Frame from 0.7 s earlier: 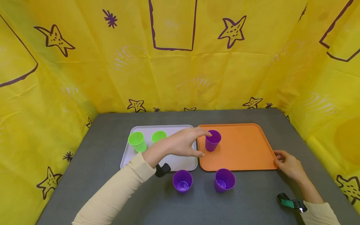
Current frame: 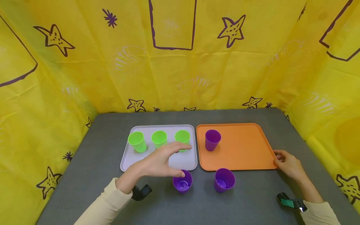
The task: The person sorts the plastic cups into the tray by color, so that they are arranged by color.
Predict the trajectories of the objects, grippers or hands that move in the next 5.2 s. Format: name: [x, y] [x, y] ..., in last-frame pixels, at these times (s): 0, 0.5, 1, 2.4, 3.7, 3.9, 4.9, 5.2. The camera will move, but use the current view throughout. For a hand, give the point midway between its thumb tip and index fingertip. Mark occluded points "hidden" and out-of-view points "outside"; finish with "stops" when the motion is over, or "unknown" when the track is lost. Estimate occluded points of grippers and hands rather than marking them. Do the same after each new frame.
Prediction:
purple plastic cup: [182, 182] [182, 182] [182, 182] [191, 160] [234, 138] [236, 137] [239, 138] [238, 139]
left hand: [186, 163] [182, 178] [182, 184] [192, 162] [236, 140] [239, 137] stops

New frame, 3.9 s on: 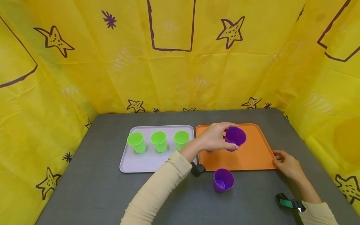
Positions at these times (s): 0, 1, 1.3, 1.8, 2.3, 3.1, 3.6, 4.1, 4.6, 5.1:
left hand: [237, 138] [240, 137] [240, 139] [237, 139] [238, 138] [240, 136] [241, 145] [233, 163] [225, 179] [224, 183]

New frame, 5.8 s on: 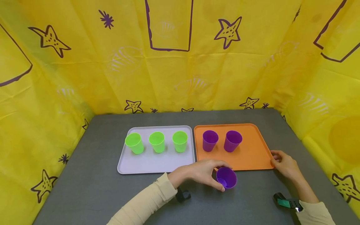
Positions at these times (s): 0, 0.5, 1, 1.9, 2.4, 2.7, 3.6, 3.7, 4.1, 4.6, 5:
purple plastic cup: [226, 179] [242, 169] [259, 160] [262, 145] [259, 142] stops
left hand: [227, 182] [244, 172] [263, 161] [265, 143] [261, 139] [259, 138] [260, 136] [260, 135] [264, 132] [267, 135] [258, 149]

